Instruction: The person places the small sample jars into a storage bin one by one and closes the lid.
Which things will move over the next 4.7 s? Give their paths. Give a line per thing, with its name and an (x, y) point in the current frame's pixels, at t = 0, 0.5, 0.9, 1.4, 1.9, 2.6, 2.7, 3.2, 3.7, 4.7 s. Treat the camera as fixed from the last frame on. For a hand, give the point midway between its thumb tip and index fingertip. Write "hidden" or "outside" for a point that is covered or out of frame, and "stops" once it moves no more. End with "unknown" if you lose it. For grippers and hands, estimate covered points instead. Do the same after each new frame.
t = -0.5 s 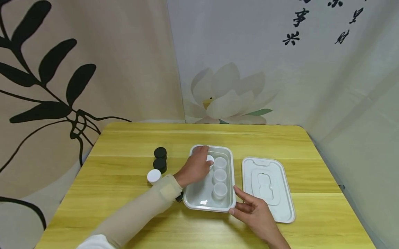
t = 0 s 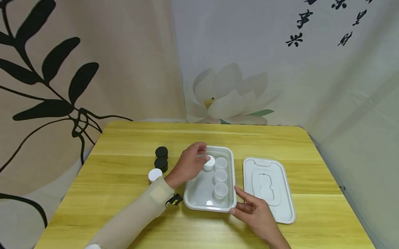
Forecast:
small white jar: (155, 175) (155, 175) (155, 175) (156, 177) (157, 177) (157, 177) (157, 177) (159, 166) (177, 158) (204, 159)
left hand: (204, 150) (176, 148) (155, 154) (150, 166) (153, 174) (154, 175) (154, 175) (156, 164) (174, 157) (200, 158)

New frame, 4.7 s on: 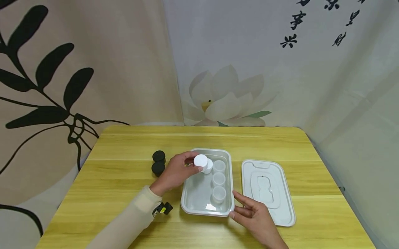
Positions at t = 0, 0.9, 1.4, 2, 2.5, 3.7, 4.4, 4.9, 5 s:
small white jar: (201, 163) (205, 167) (205, 171) (207, 174) (209, 178) (207, 176) stops
left hand: (198, 161) (203, 167) (202, 171) (202, 173) (201, 180) (203, 174) (193, 159) (164, 154) (157, 155)

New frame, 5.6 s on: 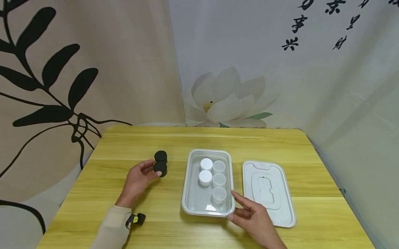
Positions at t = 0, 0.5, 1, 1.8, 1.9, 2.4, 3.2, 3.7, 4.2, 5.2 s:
small black jar: (160, 169) (161, 169) (160, 169) (168, 165) (171, 165) (192, 170) (204, 179) (206, 184) (208, 188) (206, 190)
left hand: (154, 166) (155, 167) (155, 167) (163, 164) (165, 164) (187, 168) (200, 178) (202, 182) (204, 188) (201, 191)

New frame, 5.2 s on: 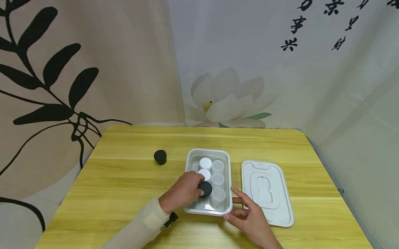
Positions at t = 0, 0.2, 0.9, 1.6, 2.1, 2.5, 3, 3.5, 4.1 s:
left hand: (200, 190) (200, 190) (201, 184) (191, 166) (167, 154) (155, 150) (153, 152) (157, 155) (158, 155)

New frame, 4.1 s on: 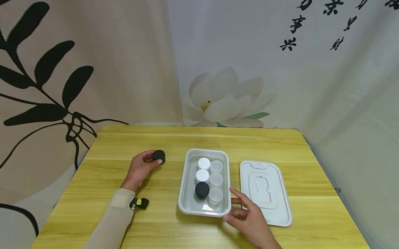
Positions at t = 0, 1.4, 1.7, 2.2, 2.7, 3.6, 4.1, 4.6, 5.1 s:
small black jar: (159, 157) (178, 163) (185, 170) (195, 184) (199, 194) (202, 201) stops
left hand: (155, 155) (173, 162) (182, 169) (192, 183) (196, 193) (198, 201) (197, 203) stops

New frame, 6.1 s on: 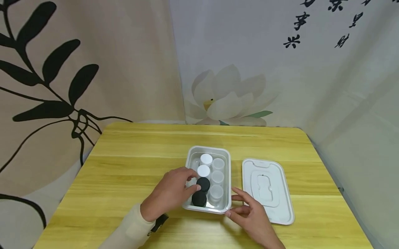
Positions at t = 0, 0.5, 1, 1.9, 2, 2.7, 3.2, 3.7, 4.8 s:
white plastic bin lid: (267, 190) (267, 190) (267, 190) (267, 190) (267, 190) (267, 190) (267, 190) (268, 190) (275, 193)
left hand: (194, 182) (172, 170) (214, 198) (242, 215) (241, 215) (241, 212) (243, 210) (246, 211) (248, 211)
right hand: (225, 199) (238, 190) (247, 192) (274, 199) (277, 198) (296, 204) (297, 207) (294, 208) (301, 211)

